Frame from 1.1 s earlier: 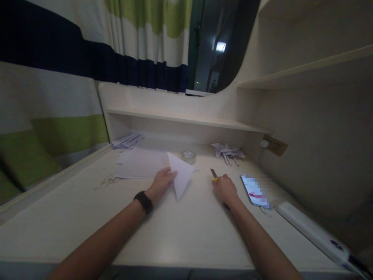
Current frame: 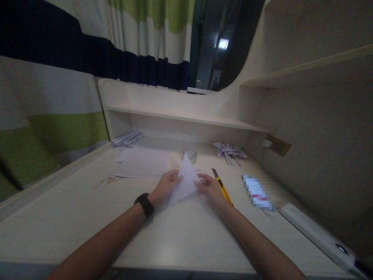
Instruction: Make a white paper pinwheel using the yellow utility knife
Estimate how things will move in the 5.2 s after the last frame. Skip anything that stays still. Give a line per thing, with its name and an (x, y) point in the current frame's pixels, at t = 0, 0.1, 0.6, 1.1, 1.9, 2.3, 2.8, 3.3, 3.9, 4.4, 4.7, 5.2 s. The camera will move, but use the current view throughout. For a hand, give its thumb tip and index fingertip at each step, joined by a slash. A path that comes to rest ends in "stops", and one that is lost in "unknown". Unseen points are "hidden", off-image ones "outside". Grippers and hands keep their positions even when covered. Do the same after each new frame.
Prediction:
folded white paper triangle: (186, 180) (186, 181) (183, 187) stops
yellow utility knife: (223, 189) (223, 189) (220, 185) (212, 176) (206, 176) (212, 175) (230, 181) (227, 188) (231, 197) (231, 203) (229, 208) (229, 207)
left hand: (186, 177)/(187, 175) (186, 178)/(186, 176) (182, 182)/(182, 178) (182, 177)/(178, 167) (182, 179)/(180, 184) (185, 178)/(185, 185) (181, 180)/(181, 177) (182, 191)/(178, 180) (181, 190)/(185, 190) (179, 193)/(181, 183) (180, 193)/(182, 182) (182, 196)/(187, 175)
right hand: (196, 182)/(196, 176) (196, 183)/(197, 179) (213, 177)/(221, 178) (213, 179)/(214, 177) (207, 184)/(209, 192) (197, 181)/(194, 173) (210, 180)/(209, 179) (207, 186)/(207, 184) (205, 194)/(205, 190) (203, 198)/(202, 196) (201, 202)/(200, 198) (201, 201)/(199, 198)

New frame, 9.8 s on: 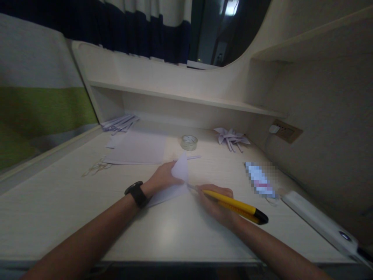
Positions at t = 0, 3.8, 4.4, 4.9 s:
left hand: (184, 181)/(184, 166) (179, 187)/(178, 184) stops

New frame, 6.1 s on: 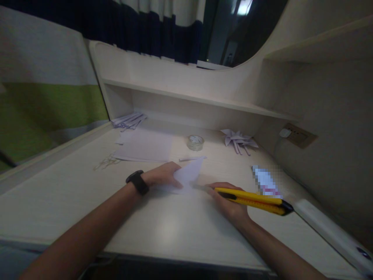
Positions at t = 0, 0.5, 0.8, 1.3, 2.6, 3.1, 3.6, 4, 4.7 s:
folded white paper triangle: (186, 177) (181, 194) (182, 194) (197, 181) (179, 170) stops
yellow utility knife: (248, 198) (249, 190) (238, 183) (249, 182) (241, 196) stops
left hand: (182, 188)/(183, 183) (170, 194)/(181, 190) (172, 192)/(182, 190) (175, 162)/(174, 171) (179, 173)/(176, 174) stops
right hand: (211, 191)/(209, 188) (216, 188)/(214, 183) (211, 191)/(211, 186) (225, 177)/(224, 175) (210, 190)/(208, 190) (212, 190)/(208, 190) (210, 190)/(205, 190) (209, 192)/(207, 192) (210, 192)/(209, 192)

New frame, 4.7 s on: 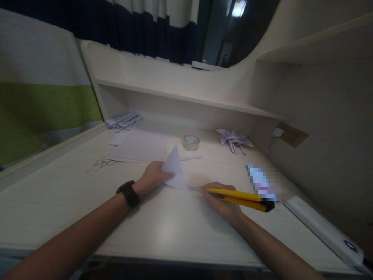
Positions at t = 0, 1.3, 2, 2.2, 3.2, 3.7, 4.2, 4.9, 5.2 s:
folded white paper triangle: (174, 171) (174, 171) (173, 171) (173, 171) (170, 169) (157, 209) (161, 210) (175, 185) (171, 182)
yellow utility knife: (236, 197) (236, 202) (236, 202) (236, 202) (242, 181) (232, 179) (221, 183) (226, 182) (226, 182)
left hand: (174, 174)/(171, 175) (176, 174)/(173, 174) (176, 174)/(174, 173) (175, 173)/(173, 172) (175, 173)/(175, 170) (169, 204)/(173, 200) (177, 198)/(183, 196) (186, 165)/(186, 160) (172, 162)/(173, 172)
right hand: (205, 192)/(204, 192) (204, 193)/(202, 194) (205, 193)/(203, 194) (205, 194)/(202, 193) (218, 176)/(218, 174) (216, 184)/(214, 178) (203, 194)/(201, 189) (204, 193)/(203, 188) (206, 192)/(205, 188)

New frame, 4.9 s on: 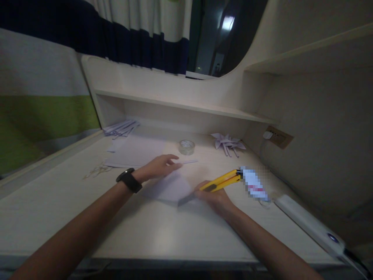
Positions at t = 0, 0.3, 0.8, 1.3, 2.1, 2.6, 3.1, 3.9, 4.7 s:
folded white paper triangle: (171, 188) (167, 185) (176, 173) (173, 172) (173, 171) (173, 171) (173, 169) stops
yellow utility knife: (218, 183) (218, 183) (221, 182) (232, 189) (228, 196) (229, 198) (230, 199) (233, 208) (229, 210)
left hand: (181, 169)/(182, 164) (167, 165)/(169, 176) (181, 181)/(183, 184) (179, 183)/(176, 184) (174, 185)/(173, 185) (175, 184)/(174, 183) (181, 186)/(177, 187) stops
right hand: (198, 195)/(198, 190) (200, 193)/(199, 189) (203, 185)/(203, 183) (202, 186)/(203, 187) (199, 192)/(198, 191) (199, 192)/(198, 191) (199, 193)/(198, 194) (200, 194)/(197, 193) (198, 197)/(194, 196)

